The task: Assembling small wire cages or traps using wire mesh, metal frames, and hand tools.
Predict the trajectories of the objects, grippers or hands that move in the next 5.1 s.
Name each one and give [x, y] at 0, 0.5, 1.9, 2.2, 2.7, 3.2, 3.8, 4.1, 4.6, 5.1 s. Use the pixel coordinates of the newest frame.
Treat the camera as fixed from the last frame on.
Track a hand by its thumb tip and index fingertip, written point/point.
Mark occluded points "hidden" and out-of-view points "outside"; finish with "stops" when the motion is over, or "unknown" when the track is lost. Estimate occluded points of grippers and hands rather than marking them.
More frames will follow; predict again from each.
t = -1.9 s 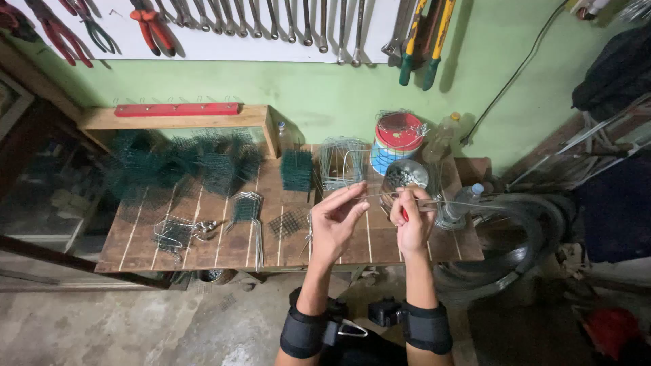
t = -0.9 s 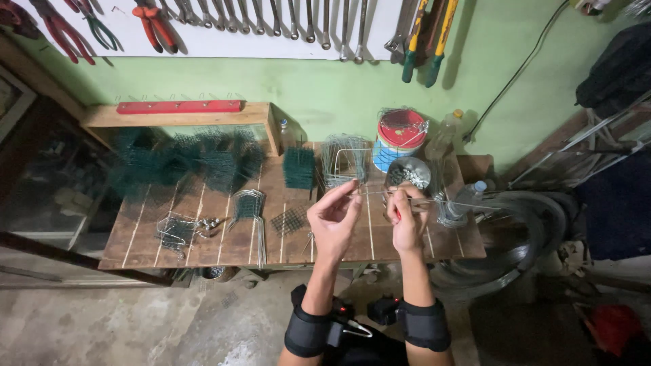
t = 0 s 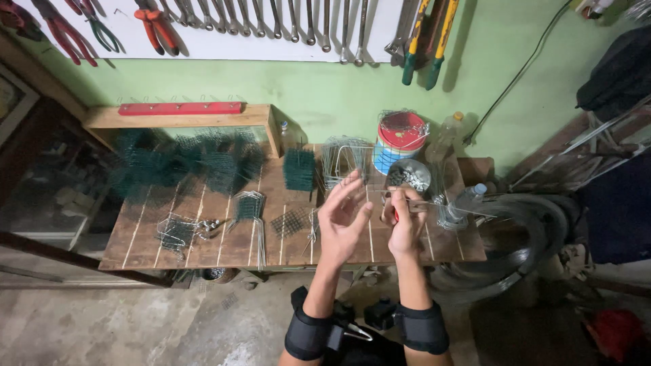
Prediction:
bent silver wire frame: [374, 171] [364, 175] [361, 179] [364, 181] [367, 186] [368, 186] [362, 184] [361, 185] [368, 184] [371, 197]
green wire mesh square: [387, 169] [383, 175] [377, 179] [380, 180] [380, 186] [381, 185] [376, 184] [376, 184] [372, 184] [374, 196]
left hand: [369, 205]/[361, 180] [369, 204]/[366, 184] [363, 200]/[358, 180] [370, 202]/[366, 184] [372, 205]/[371, 191] [372, 205]/[372, 191] [369, 203]/[364, 189] [367, 204]/[363, 191] [345, 195]/[335, 177] [342, 193]/[332, 172]
right hand: [399, 193]/[391, 193] [390, 197]/[382, 194] [380, 206]/[378, 199] [383, 203]/[381, 200] [384, 200]/[388, 201] [385, 199]/[388, 202] [388, 203]/[381, 200] [377, 203]/[375, 201] [387, 196]/[385, 197] [389, 198]/[385, 199]

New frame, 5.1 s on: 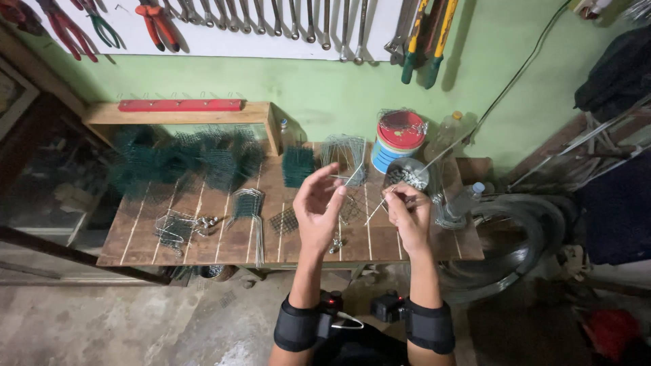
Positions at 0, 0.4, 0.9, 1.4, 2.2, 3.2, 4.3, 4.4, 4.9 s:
bent silver wire frame: [371, 193] [381, 196] [357, 169] [355, 174] [355, 176] [356, 171] [356, 173] stops
green wire mesh square: [374, 193] [376, 196] [359, 184] [359, 186] [360, 188] [363, 183] stops
red-handled pliers: [405, 207] [409, 212] [399, 213] [394, 215] [395, 208] [394, 209] [390, 211] stops
left hand: [343, 189]/[333, 168] [358, 201]/[352, 171] [350, 195]/[336, 193] [355, 199]/[337, 198] [362, 200]/[342, 201] [360, 201]/[343, 200] [361, 198]/[353, 178] [360, 198]/[353, 179] [353, 196]/[344, 179]
right hand: [390, 195]/[385, 195] [404, 187]/[397, 185] [370, 212]/[375, 191] [369, 207]/[374, 197] [376, 201]/[376, 202] [380, 195]/[375, 198] [378, 194]/[385, 207] [375, 195]/[379, 206] [370, 197]/[371, 209]

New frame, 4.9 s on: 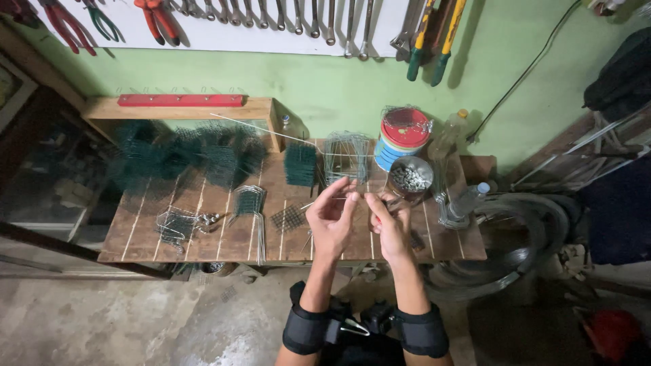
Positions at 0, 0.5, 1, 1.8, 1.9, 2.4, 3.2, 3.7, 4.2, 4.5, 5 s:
bent silver wire frame: [354, 174] [353, 179] [356, 176] [369, 167] [369, 168] [368, 168] [365, 180] [358, 182] [357, 182] [365, 170] [374, 165]
green wire mesh square: [366, 181] [366, 184] [367, 182] [385, 169] [386, 170] [386, 168] [375, 181] [365, 183] [365, 183] [377, 172] [387, 165]
red-handled pliers: [389, 211] [387, 213] [388, 212] [402, 210] [403, 211] [400, 211] [401, 215] [403, 214] stops
left hand: [355, 196]/[346, 178] [352, 200]/[344, 183] [357, 201]/[349, 181] [362, 205]/[359, 182] [364, 203]/[365, 183] [363, 200]/[362, 181] [365, 211]/[358, 200] [355, 204]/[338, 214] [352, 200]/[335, 210] [359, 199]/[352, 185] [364, 204]/[365, 180]
right hand: [372, 197]/[373, 209] [368, 199]/[364, 202] [370, 199]/[364, 198] [394, 191]/[387, 193] [398, 189]/[388, 194] [397, 189]/[386, 193] [399, 197]/[390, 196] [390, 198]/[378, 201] [386, 197]/[377, 198] [394, 193]/[384, 195] [401, 191]/[389, 194]

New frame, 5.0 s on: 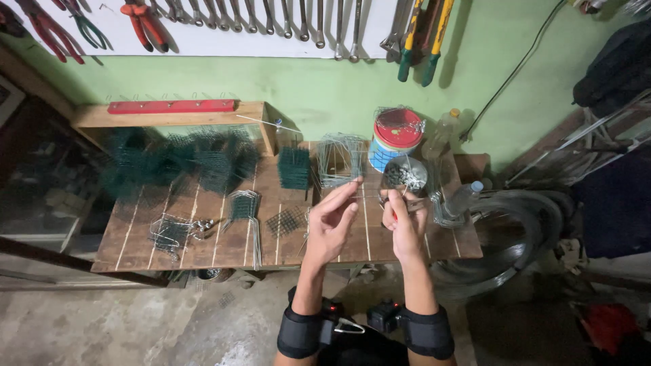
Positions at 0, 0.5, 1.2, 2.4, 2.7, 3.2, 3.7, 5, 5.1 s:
bent silver wire frame: [366, 168] [359, 171] [353, 176] [363, 170] [365, 166] [361, 172] [361, 172] [355, 178] [355, 178]
green wire mesh square: [379, 168] [368, 174] [361, 179] [375, 171] [377, 167] [371, 174] [373, 174] [362, 181] [363, 181]
red-handled pliers: [399, 212] [394, 213] [391, 213] [394, 211] [395, 212] [395, 210] [394, 212] [383, 214] [383, 215]
left hand: [357, 207]/[357, 183] [346, 203]/[344, 189] [338, 199]/[318, 193] [342, 197]/[321, 176] [348, 198]/[348, 187] [346, 195]/[346, 186] [354, 198]/[345, 189] [343, 198]/[332, 186] [344, 198]/[333, 187]
right hand: [394, 192]/[383, 196] [385, 198]/[374, 199] [375, 198]/[365, 202] [386, 192]/[375, 193] [390, 191]/[379, 190] [378, 196]/[370, 195] [377, 196]/[371, 195] [367, 202]/[364, 200] [368, 201]/[366, 199]

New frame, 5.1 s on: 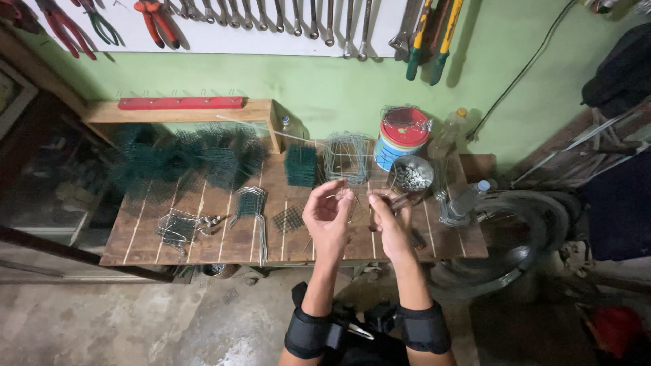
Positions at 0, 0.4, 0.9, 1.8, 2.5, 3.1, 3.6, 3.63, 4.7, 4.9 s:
bent silver wire frame: [360, 175] [362, 176] [356, 191] [369, 211] [371, 205] [374, 201] [372, 198] [372, 198] [323, 205] [325, 204]
green wire mesh square: [368, 178] [370, 179] [356, 194] [366, 223] [367, 219] [369, 215] [368, 212] [367, 212] [329, 211] [331, 209]
red-handled pliers: [388, 211] [382, 210] [373, 212] [387, 204] [396, 205] [408, 205] [411, 201] [410, 200] [388, 196] [389, 219]
left hand: [349, 194]/[339, 183] [356, 201]/[320, 170] [341, 193]/[329, 175] [351, 200]/[367, 197] [350, 198]/[363, 192] [355, 195]/[364, 187] [355, 196]/[361, 188] [355, 197]/[361, 188] [332, 209]/[328, 198] [327, 206]/[330, 200]
right hand: [373, 198]/[371, 195] [377, 195]/[378, 195] [378, 200]/[367, 198] [385, 203]/[373, 203] [378, 202]/[373, 201] [382, 199]/[379, 192] [380, 199]/[381, 190] [379, 199]/[381, 191] [378, 215]/[383, 212] [382, 233]/[386, 232]

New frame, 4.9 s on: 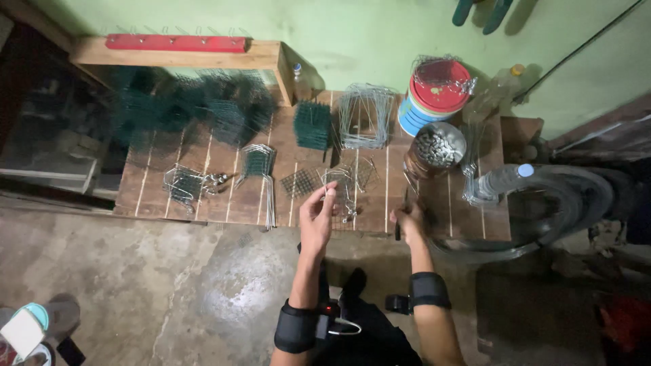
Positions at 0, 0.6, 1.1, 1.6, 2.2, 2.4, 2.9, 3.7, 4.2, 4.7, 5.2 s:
bent silver wire frame: [331, 188] [328, 189] [320, 184] [307, 179] [327, 174] [331, 177] [332, 176] [327, 177] [325, 175] [323, 177] [327, 180]
green wire mesh square: [337, 194] [333, 197] [328, 200] [323, 199] [320, 195] [324, 201] [326, 200] [322, 202] stops
red-handled pliers: [402, 213] [396, 216] [396, 233] stops
orange and black handled screwdriver: hidden [419, 214] [419, 214] [430, 157] [412, 188] [410, 188] [415, 187] [409, 190] [407, 202] stops
left hand: [333, 192]/[337, 183] [329, 189]/[340, 199] [323, 192]/[337, 190] [323, 177]/[321, 152] [321, 176]/[321, 165] [325, 184]/[329, 169] [326, 185]/[330, 168] [318, 186]/[324, 166] [317, 186]/[319, 165] [315, 187]/[322, 168] [318, 190]/[325, 175]
right hand: [394, 209]/[399, 208] [390, 211]/[399, 216] [417, 219]/[427, 212] [455, 156]/[452, 159] [468, 184]/[450, 189] [464, 186]/[447, 191] [469, 185]/[453, 188] [465, 191]/[447, 190] [464, 213]/[451, 203] [466, 223]/[454, 210] [466, 222]/[453, 210]

